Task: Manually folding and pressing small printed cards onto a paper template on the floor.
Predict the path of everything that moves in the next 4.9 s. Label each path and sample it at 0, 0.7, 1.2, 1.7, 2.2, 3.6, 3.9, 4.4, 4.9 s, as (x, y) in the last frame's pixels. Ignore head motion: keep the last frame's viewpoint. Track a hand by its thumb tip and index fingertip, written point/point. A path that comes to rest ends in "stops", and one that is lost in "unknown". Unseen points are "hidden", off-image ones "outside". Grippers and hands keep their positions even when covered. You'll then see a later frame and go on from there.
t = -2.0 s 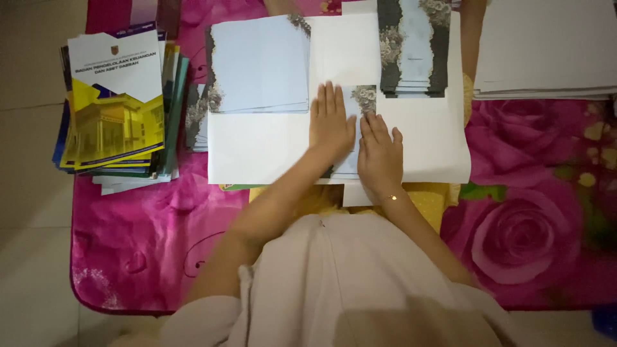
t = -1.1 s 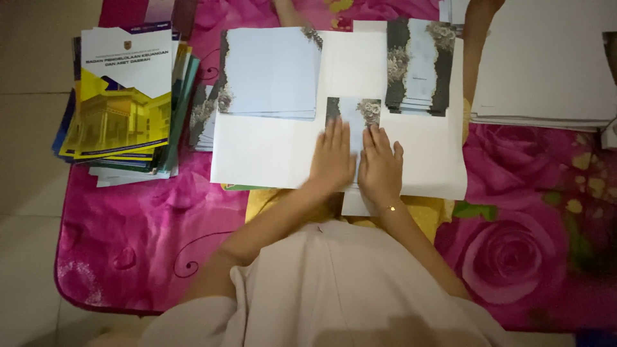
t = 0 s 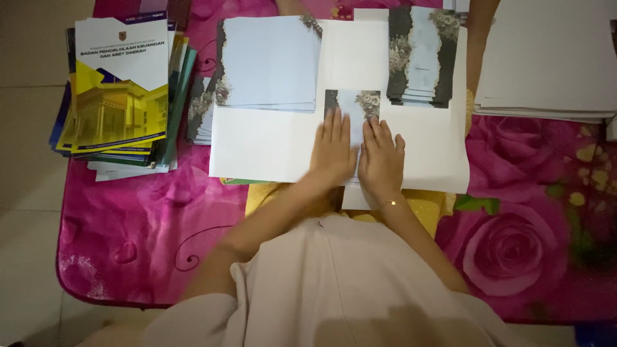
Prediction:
folded blue floral card: (351, 136) (342, 147) (426, 41) (418, 47) (423, 45) stops
blue floral card: (268, 62) (268, 62) (268, 62) (268, 62) (263, 58) (349, 132) stops
left hand: (356, 146)/(346, 117) (328, 189)/(346, 169) (395, 98)/(419, 76) (415, 100)/(418, 62) (254, 94)/(206, 83) (350, 135)/(347, 108) stops
right hand: (364, 144)/(364, 122) (365, 154)/(374, 130) (440, 72)/(463, 30) (442, 65)/(464, 36) (310, 106)/(301, 77) (356, 120)/(356, 97) (357, 163)/(357, 141) (361, 148)/(362, 126) (359, 129)/(361, 107)

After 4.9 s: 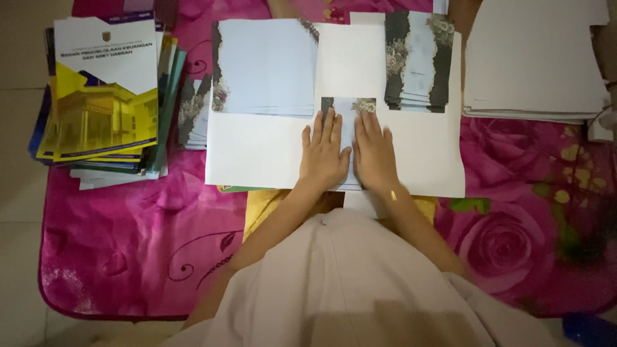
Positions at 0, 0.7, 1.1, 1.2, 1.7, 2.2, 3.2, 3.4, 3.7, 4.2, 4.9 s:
right hand: (355, 141)/(357, 118) (353, 176)/(353, 154) (353, 127)/(356, 104) (354, 162)/(356, 140) (356, 144)/(357, 122) (355, 129)/(358, 103) (355, 139)/(359, 115) (356, 147)/(360, 120) (359, 154)/(361, 131) (360, 175)/(362, 150) (356, 144)/(360, 118)

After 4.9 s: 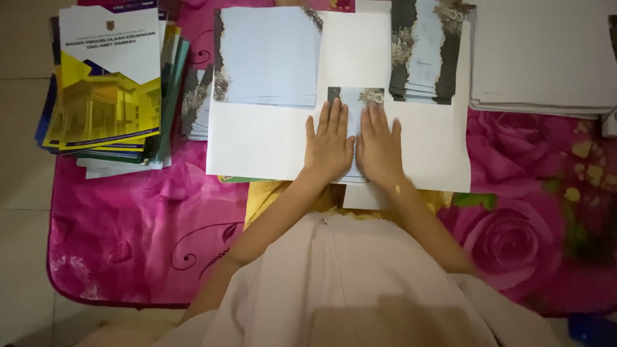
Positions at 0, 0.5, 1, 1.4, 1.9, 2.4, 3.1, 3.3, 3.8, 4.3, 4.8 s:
left hand: (352, 136)/(344, 109) (360, 116)/(345, 90) (352, 149)/(343, 119) (351, 161)/(343, 130) (352, 142)/(342, 112) (356, 120)/(343, 92) (353, 157)/(347, 127) (352, 132)/(343, 102) (351, 154)/(340, 124) (351, 161)/(340, 130) (352, 155)/(344, 124)
right hand: (360, 136)/(364, 110) (361, 151)/(364, 126) stops

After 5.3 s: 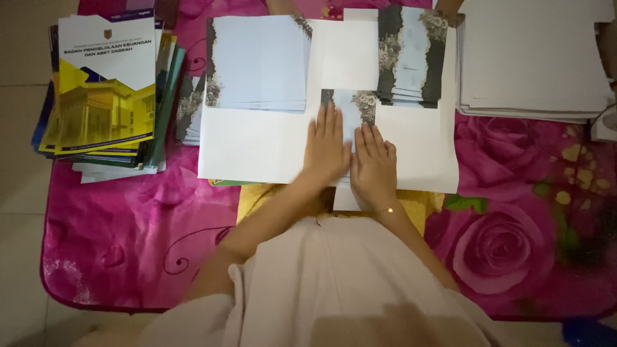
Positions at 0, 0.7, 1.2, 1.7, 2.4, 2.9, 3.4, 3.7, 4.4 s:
blue floral card: (347, 136) (347, 135) (346, 137) (348, 137) (347, 137) (348, 138) (349, 137) (348, 138) (347, 160)
left hand: (349, 142)/(338, 112) (347, 164)/(339, 134) (346, 159)/(337, 128) (348, 139)/(337, 109) (347, 165)/(336, 135) (347, 162)/(338, 131) (350, 144)/(341, 114) (349, 136)/(340, 108) (336, 212)/(343, 180)
right hand: (354, 154)/(355, 128) (353, 152)/(356, 127) (352, 153)/(356, 129) (353, 153)/(356, 129) (353, 154)/(355, 129) (354, 154)/(356, 129) (355, 154)/(357, 130) (355, 154)/(357, 131) (363, 174)/(382, 143)

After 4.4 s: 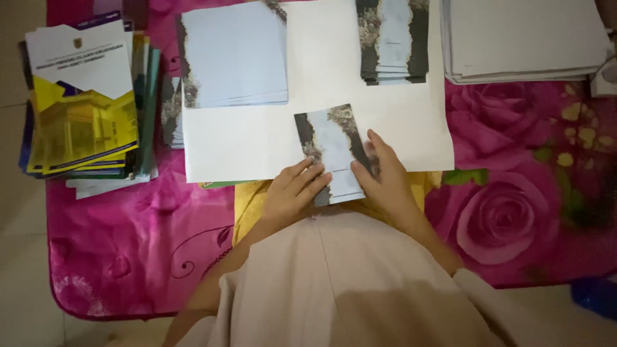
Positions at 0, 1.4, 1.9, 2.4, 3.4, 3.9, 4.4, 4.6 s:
stack of folded floral cards: (392, 37) (414, 33) (360, 81) (362, 82) (327, 65) (148, 92) (177, 108) (178, 107)
left hand: (328, 209)/(331, 176) (396, 56)/(371, 22) (336, 103)/(306, 54) (332, 111)/(314, 60) (294, 109)/(269, 75) (151, 141)/(127, 134) (174, 137)/(158, 135) (179, 131)/(166, 139)
right hand: (351, 169)/(369, 134) (424, 78)/(444, 52) (362, 105)/(403, 53) (393, 89)/(444, 27) (330, 93)/(325, 60) (152, 96)/(146, 73) (229, 104)/(218, 67) (227, 103)/(223, 81)

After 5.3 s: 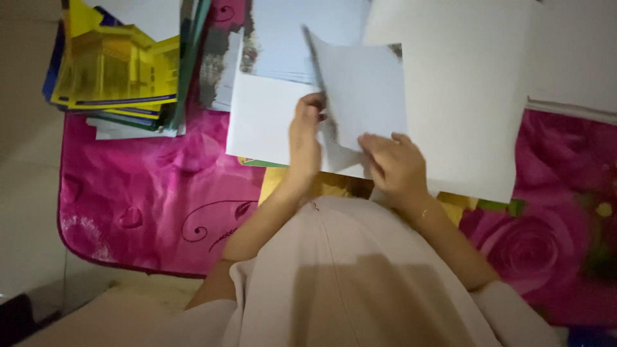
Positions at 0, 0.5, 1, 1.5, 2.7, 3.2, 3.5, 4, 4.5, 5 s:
blue floral card: (359, 96) (395, 117) (394, 118) (394, 121) (395, 122) (396, 120) stops
left hand: (307, 106)/(323, 96) (400, 138)/(401, 97) (393, 132)/(392, 95) (392, 132)/(393, 97) (393, 131)/(392, 97) (391, 130)/(390, 96) (393, 131)/(392, 96) (393, 131)/(391, 95) stops
right hand: (368, 155)/(361, 140) (420, 163)/(416, 139) (401, 153)/(404, 127) (404, 138)/(407, 110) (400, 162)/(405, 136) (399, 137)/(406, 112) (405, 107)/(414, 79) (401, 130)/(412, 103) (398, 143)/(404, 116) (396, 150)/(403, 125)

